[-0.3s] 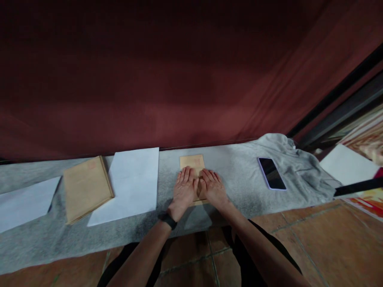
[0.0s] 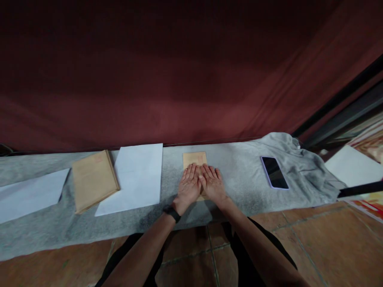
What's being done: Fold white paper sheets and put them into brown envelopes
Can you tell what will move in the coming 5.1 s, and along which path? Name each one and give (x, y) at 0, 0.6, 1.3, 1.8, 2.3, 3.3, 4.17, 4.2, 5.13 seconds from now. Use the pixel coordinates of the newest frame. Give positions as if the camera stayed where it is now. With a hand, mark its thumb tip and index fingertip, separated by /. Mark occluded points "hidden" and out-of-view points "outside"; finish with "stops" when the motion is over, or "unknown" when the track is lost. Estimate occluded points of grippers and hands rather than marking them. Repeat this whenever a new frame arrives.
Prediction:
brown envelope: (196, 175) (196, 176) (195, 177) (195, 175) (195, 176) (205, 167) (195, 174) stops
left hand: (199, 179)/(198, 168) (201, 184)/(199, 172) (205, 193)/(203, 178) (197, 190)/(199, 176) (191, 181)/(186, 167) (201, 180)/(198, 168) (190, 183)/(191, 172) (191, 183)/(192, 172) (200, 177)/(196, 165)
right hand: (201, 177)/(201, 168) (204, 179)/(205, 168) (207, 179)/(207, 168) (198, 189)/(198, 175) (200, 187)/(203, 173) (210, 180)/(205, 168) (203, 187)/(201, 175) (202, 187)/(201, 175) (209, 186)/(209, 175)

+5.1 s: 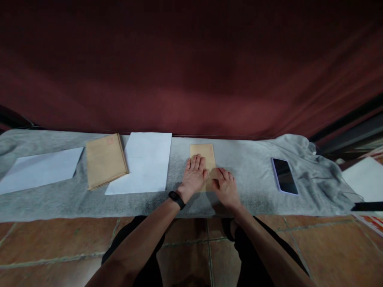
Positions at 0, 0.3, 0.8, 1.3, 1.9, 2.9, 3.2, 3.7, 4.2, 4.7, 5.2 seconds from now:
brown envelope: (203, 167) (203, 167) (207, 166) (253, 162) (254, 166) stops
white paper sheet: (145, 163) (145, 163) (145, 163) (145, 163) (143, 163) (193, 174) (204, 172) (202, 172) (202, 172) (204, 172) (203, 168)
left hand: (207, 171)/(204, 159) (207, 171)/(204, 160) (206, 169)/(205, 157) (203, 169)/(203, 157) (170, 166)/(160, 157) (213, 177)/(214, 183) (187, 170)/(185, 160) (205, 185)/(202, 171) (188, 177)/(186, 165) (191, 205)/(203, 191) (189, 181)/(187, 184)
right hand: (215, 180)/(215, 170) (218, 177)/(216, 175) (218, 172)/(218, 168) (268, 168)/(268, 166) (244, 170)/(245, 164) (213, 169)/(212, 166) (224, 168)/(223, 163) (207, 180)/(205, 169) (218, 177)/(221, 166) (222, 179)/(221, 168) (223, 184)/(218, 177)

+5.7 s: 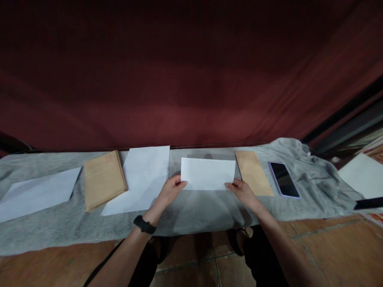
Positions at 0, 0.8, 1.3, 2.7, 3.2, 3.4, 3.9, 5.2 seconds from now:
left hand: (189, 183)/(188, 184) (186, 185)/(185, 178) (206, 186)/(206, 171) (206, 182)/(205, 168) (203, 180)/(200, 168) (202, 180)/(198, 168) (200, 180)/(192, 168) (200, 174)/(199, 171)
right hand: (226, 184)/(223, 185) (228, 186)/(227, 179) (203, 176)/(201, 169) (211, 175)/(213, 166) (207, 177)/(209, 167) (209, 176)/(211, 166) (216, 176)/(222, 166) (215, 178)/(215, 175)

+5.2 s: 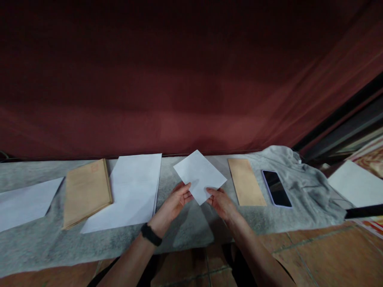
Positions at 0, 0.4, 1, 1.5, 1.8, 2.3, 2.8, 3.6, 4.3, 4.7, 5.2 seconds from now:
white paper sheet: (199, 176) (199, 185) (198, 199) (198, 199) (198, 198) (198, 199) (197, 199) (203, 180) (193, 197) stops
right hand: (207, 189)/(207, 185) (221, 180)/(220, 180) (196, 195)/(194, 183) (201, 192)/(197, 180) (207, 188)/(209, 176) (197, 212)/(198, 194) (203, 208)/(206, 191) (219, 184)/(215, 180) (208, 211)/(204, 206) (212, 190)/(209, 188) (198, 190)/(199, 178)

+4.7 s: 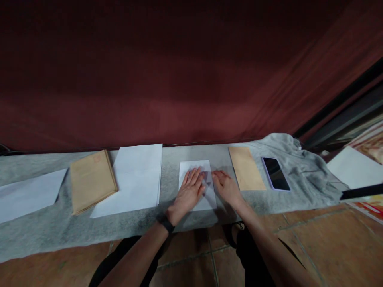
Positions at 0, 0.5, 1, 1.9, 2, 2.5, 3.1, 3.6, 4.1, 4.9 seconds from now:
left hand: (203, 186)/(204, 174) (197, 179)/(196, 167) (188, 173)/(184, 163) (196, 201)/(188, 183) (195, 201)/(187, 183) (214, 219)/(211, 198) (203, 211)/(205, 200) (193, 211)/(204, 200) (196, 200)/(199, 198) (187, 189)/(189, 192)
right hand: (213, 176)/(210, 175) (200, 177)/(201, 166) (203, 173)/(205, 162) (205, 185)/(206, 172) (208, 183)/(209, 170) (201, 186)/(197, 176) (212, 180)/(209, 171) (216, 191)/(211, 177) (212, 198)/(204, 189) (213, 187)/(208, 187)

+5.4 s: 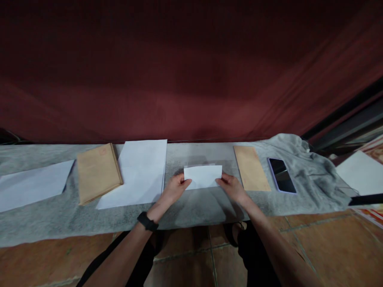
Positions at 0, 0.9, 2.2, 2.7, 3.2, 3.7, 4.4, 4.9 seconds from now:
left hand: (191, 181)/(193, 181) (191, 180)/(191, 185) (190, 174)/(188, 175) (190, 174)/(188, 174) (190, 173)/(187, 170) (207, 184)/(201, 170) (202, 181)/(197, 167) (197, 176)/(191, 164)
right hand: (217, 180)/(214, 182) (217, 181)/(218, 189) (201, 184)/(203, 172) (200, 183)/(203, 170) (202, 181)/(205, 168) (207, 178)/(208, 167) (206, 190)/(205, 176) (216, 180)/(214, 170)

